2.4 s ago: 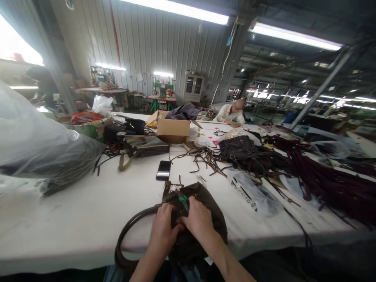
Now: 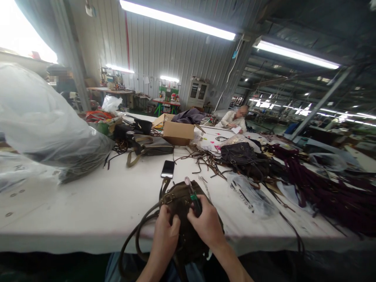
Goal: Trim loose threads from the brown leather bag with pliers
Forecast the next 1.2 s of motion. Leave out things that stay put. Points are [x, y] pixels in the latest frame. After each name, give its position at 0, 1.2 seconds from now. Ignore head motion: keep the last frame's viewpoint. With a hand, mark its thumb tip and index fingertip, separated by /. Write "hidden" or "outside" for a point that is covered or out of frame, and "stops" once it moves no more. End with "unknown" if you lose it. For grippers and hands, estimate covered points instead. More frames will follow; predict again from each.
green-handled pliers: [193, 198] [205, 241]
right hand: [193, 210]/[193, 201] [207, 249]/[201, 259]

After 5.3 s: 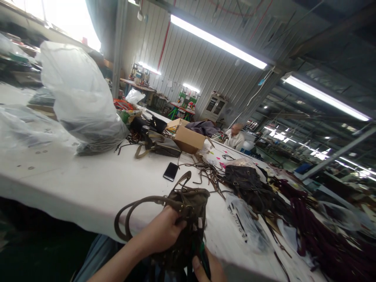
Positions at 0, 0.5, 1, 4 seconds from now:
green-handled pliers: [201, 249] [200, 248] [198, 247] [198, 240]
left hand: [186, 223]/[197, 203] [184, 223]/[196, 207] [181, 223]/[193, 207] [184, 215]/[192, 213]

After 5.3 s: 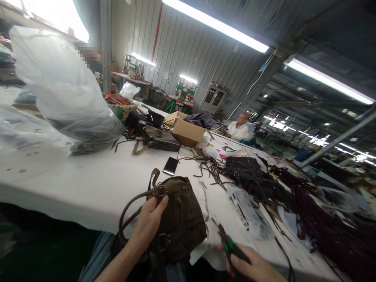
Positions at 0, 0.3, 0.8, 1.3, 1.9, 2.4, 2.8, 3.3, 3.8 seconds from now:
left hand: [169, 196]/[170, 201] [166, 202]/[167, 199] [164, 201]/[166, 201] [159, 197]/[161, 198] [165, 195]/[164, 200] [165, 198]/[166, 201] [161, 193]/[163, 196] [164, 196]/[166, 199] [164, 196]/[165, 199]

